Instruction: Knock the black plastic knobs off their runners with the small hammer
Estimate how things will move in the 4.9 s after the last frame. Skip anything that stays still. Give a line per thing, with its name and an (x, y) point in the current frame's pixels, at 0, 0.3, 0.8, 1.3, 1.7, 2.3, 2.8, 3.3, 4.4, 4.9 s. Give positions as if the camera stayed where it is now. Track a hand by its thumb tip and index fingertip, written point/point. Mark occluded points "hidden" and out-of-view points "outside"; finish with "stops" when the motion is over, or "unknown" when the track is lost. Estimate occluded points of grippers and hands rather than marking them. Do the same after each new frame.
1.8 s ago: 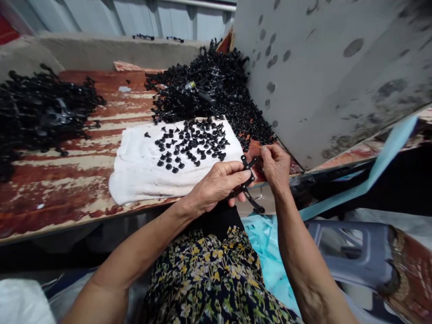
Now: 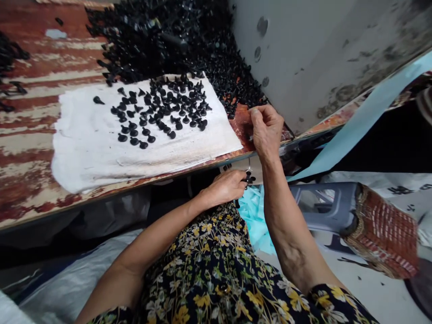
black plastic runner with knobs: (247, 181) (245, 179) (248, 185) (251, 190) (192, 201) (80, 155) (84, 154) (84, 155) (82, 154) (75, 151)
right hand: (255, 110)/(251, 117) (256, 110)/(251, 117) (258, 111)/(250, 116) (256, 112)/(248, 117) (252, 114)/(247, 118) (249, 116)/(247, 119) (248, 117)/(246, 119) (248, 117)/(246, 119) (247, 115)/(245, 120) (224, 85)/(221, 103)

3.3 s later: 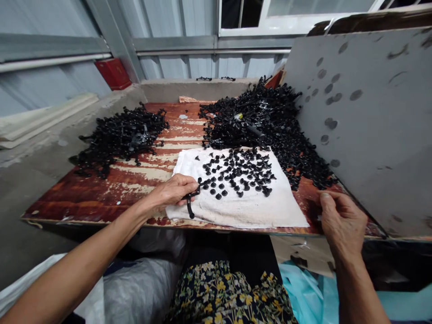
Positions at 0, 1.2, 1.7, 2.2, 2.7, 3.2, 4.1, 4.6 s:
small hammer with yellow tip: (250, 127) (250, 127) (250, 127) (257, 124) (268, 119) (234, 190) (230, 195) (241, 192)
left hand: (201, 186)/(196, 194) (199, 187)/(188, 191) (201, 182)/(188, 188) (202, 178)/(189, 191) stops
right hand: (322, 198)/(318, 198) (321, 196)/(316, 197) (302, 171)/(294, 180) unknown

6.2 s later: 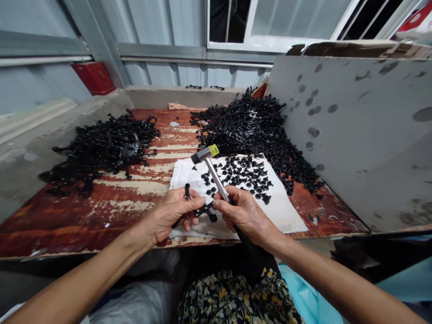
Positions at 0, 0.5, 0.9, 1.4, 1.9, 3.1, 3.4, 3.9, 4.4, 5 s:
black plastic runner with knobs: (201, 208) (195, 193) (197, 192) (198, 191) (198, 192) (197, 194) (192, 191) (203, 209) stops
small hammer with yellow tip: (226, 200) (264, 212) (267, 215) (267, 215) (263, 216) (247, 198) (260, 204) (267, 217) stops
left hand: (216, 199)/(199, 200) (204, 188)/(195, 187) (210, 189)/(199, 188) (209, 188)/(199, 188) (207, 188)/(198, 188) (204, 188)/(198, 187) (205, 181)/(198, 186) (215, 196)/(201, 205) stops
right hand: (213, 200)/(218, 203) (250, 201)/(254, 212) (254, 205)/(256, 215) (254, 206)/(256, 215) (254, 208)/(247, 207) (253, 215)/(233, 188) (258, 209)/(248, 185) (262, 212)/(255, 196) stops

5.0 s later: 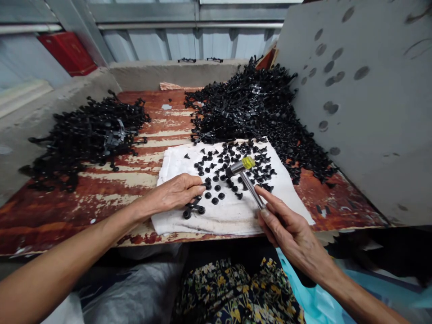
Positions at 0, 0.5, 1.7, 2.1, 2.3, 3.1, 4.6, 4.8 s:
black plastic runner with knobs: (194, 203) (194, 202) (197, 202) (194, 198) (203, 215) (195, 219) (200, 212) (199, 211)
small hammer with yellow tip: (265, 212) (243, 198) (258, 195) (245, 195) (249, 191) (240, 220) (262, 214) (257, 209)
left hand: (207, 189)/(192, 197) (205, 187)/(195, 196) (204, 189)/(192, 196) (205, 188)/(191, 195) (217, 203)/(199, 208) (210, 208)/(194, 220) (211, 204)/(190, 218) (208, 203)/(189, 215)
right hand: (261, 210)/(252, 188) (256, 215)/(234, 187) (260, 214)/(239, 182) (257, 210)/(237, 185) (236, 197)/(238, 199) (228, 221)/(225, 228) (250, 211)/(252, 223) (253, 211)/(243, 208)

